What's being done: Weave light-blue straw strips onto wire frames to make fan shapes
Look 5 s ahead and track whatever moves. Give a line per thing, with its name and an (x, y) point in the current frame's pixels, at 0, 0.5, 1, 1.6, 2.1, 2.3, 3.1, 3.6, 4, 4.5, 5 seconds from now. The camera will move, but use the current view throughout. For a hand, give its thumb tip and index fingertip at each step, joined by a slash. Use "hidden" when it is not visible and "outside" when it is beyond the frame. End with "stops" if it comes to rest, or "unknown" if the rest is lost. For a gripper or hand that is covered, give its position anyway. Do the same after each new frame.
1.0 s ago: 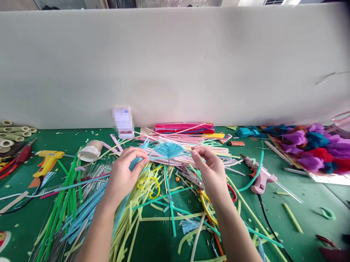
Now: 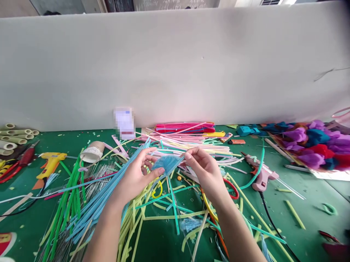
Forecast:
light-blue woven fan on wire frame: (167, 163) (153, 158) (152, 160) (152, 158) (162, 157) (165, 156) (160, 161) (161, 158) (161, 159) (157, 160) (158, 163)
left hand: (163, 168)/(157, 149) (156, 162)/(150, 150) (160, 168)/(151, 153) (158, 167)/(153, 153) (162, 170)/(161, 156) (160, 168)/(162, 160) (157, 165)/(155, 156) (159, 159)/(155, 160) (161, 162)/(157, 161) (164, 168)/(155, 157) (165, 172)/(158, 157)
right hand: (185, 153)/(185, 157) (180, 165)/(180, 167) (178, 165)/(175, 167) (171, 166)/(170, 157) (168, 166)/(173, 171) (172, 162)/(175, 170) (167, 166)/(169, 168) (163, 171)/(162, 171) (164, 171)/(162, 172) (181, 156)/(179, 157) (177, 159)/(176, 160)

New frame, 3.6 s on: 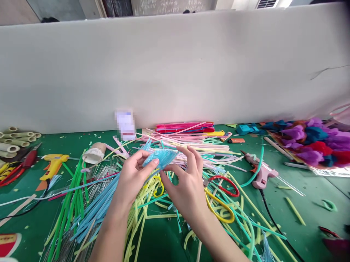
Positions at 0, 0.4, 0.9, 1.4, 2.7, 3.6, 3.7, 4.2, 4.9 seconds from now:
light-blue woven fan on wire frame: (162, 157) (162, 158) (158, 159) (159, 162) (158, 163) (159, 165) (159, 165) (159, 168) (175, 156)
left hand: (160, 158)/(156, 159) (162, 161)/(158, 160) (165, 167)/(156, 156) (166, 170)/(160, 157) (168, 170)/(165, 158) (168, 171)/(166, 159) (168, 171)/(167, 159) (166, 174)/(167, 157) (160, 165)/(162, 161)
right hand: (165, 169)/(163, 170) (165, 170)/(163, 171) (181, 154)/(179, 156) (177, 157)/(176, 159) (180, 155)/(177, 163) (178, 156)/(174, 167) (177, 158)/(175, 167) (174, 162)/(175, 168) (181, 157)/(181, 159)

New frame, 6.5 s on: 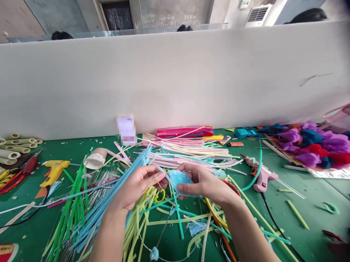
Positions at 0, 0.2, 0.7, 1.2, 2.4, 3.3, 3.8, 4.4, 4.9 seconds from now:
light-blue woven fan on wire frame: (180, 180) (183, 180) (189, 172) (178, 161) (153, 163) (148, 165) (147, 164) (144, 164) (150, 166)
left hand: (167, 172)/(168, 180) (169, 174)/(168, 183) (176, 168)/(174, 167) (184, 189)/(180, 156) (168, 161)/(167, 158) (158, 157)/(158, 157) (157, 157)/(158, 156) (154, 156)/(155, 161) (162, 157)/(162, 163)
right hand: (178, 188)/(177, 177) (175, 193)/(172, 186) (186, 154)/(178, 156) (187, 154)/(187, 155) (182, 158)/(179, 161) (169, 167)/(168, 169) (168, 168)/(166, 169) (175, 166)/(170, 174) (181, 164)/(174, 160)

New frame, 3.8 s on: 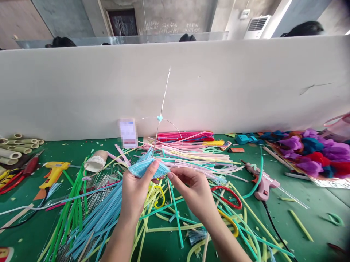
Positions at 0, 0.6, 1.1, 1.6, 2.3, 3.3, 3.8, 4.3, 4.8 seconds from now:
light-blue woven fan on wire frame: (148, 168) (145, 169) (151, 171) (150, 169) (150, 170) (152, 169) (169, 161) (149, 165) (153, 172)
scissors with red and yellow handles: (218, 201) (218, 201) (218, 201) (218, 201) (218, 201) (218, 201) (218, 201) (211, 201) (208, 200)
left hand: (158, 162)/(158, 161) (154, 161)/(155, 166) (163, 163)/(162, 168) (161, 161)/(161, 167) (163, 162)/(165, 169) (166, 164)/(165, 160) (152, 158)/(155, 158) (133, 154)/(140, 152) (139, 159)/(145, 146)
right hand: (168, 173)/(167, 174) (176, 172)/(170, 180) (181, 170)/(175, 165) (173, 178)/(172, 172) (174, 172)/(170, 170) (174, 171)/(174, 174) (185, 163)/(184, 168) (224, 191)/(224, 191) (219, 210)/(208, 188)

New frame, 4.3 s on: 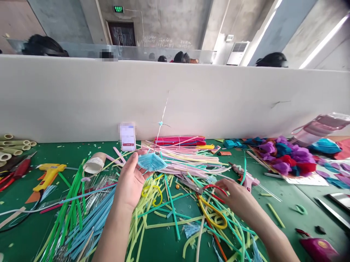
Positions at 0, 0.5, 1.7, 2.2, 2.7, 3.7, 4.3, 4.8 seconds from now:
light-blue woven fan on wire frame: (152, 162) (156, 168) (169, 182) (168, 186) (165, 186) (158, 183) (158, 183) (152, 180)
scissors with red and yellow handles: (203, 194) (202, 194) (182, 214) (175, 214) (171, 214) (167, 208) (166, 207) (186, 204)
left hand: (139, 153)/(144, 151) (144, 157)/(148, 146) (158, 159)/(167, 156) (169, 170)/(165, 163) (166, 168)/(163, 162) (156, 166)/(152, 160) (153, 166)/(151, 163) (153, 167)/(144, 159)
right hand: (215, 187)/(215, 187) (210, 205)/(201, 186) (173, 222)/(181, 206) (168, 221)/(174, 206) (167, 221)/(170, 202) (166, 211)/(166, 204) (157, 211)/(168, 208) (171, 226)/(181, 195)

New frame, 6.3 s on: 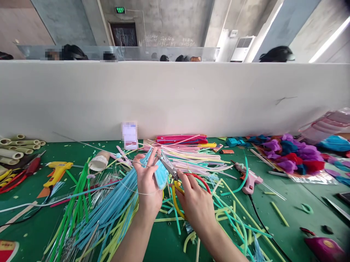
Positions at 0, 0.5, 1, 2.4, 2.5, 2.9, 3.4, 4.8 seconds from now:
light-blue woven fan on wire frame: (161, 174) (161, 176) (161, 175) (162, 178) (163, 179) (162, 178) (162, 177) (158, 183)
scissors with red and yellow handles: (177, 182) (177, 182) (176, 180) (189, 200) stops
left hand: (160, 164)/(144, 157) (161, 166)/(147, 157) (159, 165)/(147, 157) (164, 173)/(163, 150) (165, 173)/(163, 150) (163, 166)/(164, 153) (163, 166)/(164, 153) (163, 161)/(162, 167)
right hand: (180, 187)/(178, 173) (172, 182)/(180, 179) (169, 182)/(179, 181) (171, 162)/(170, 168) (171, 163)/(171, 169) (173, 159)/(169, 167) (171, 160)/(170, 170) (165, 171)/(167, 179)

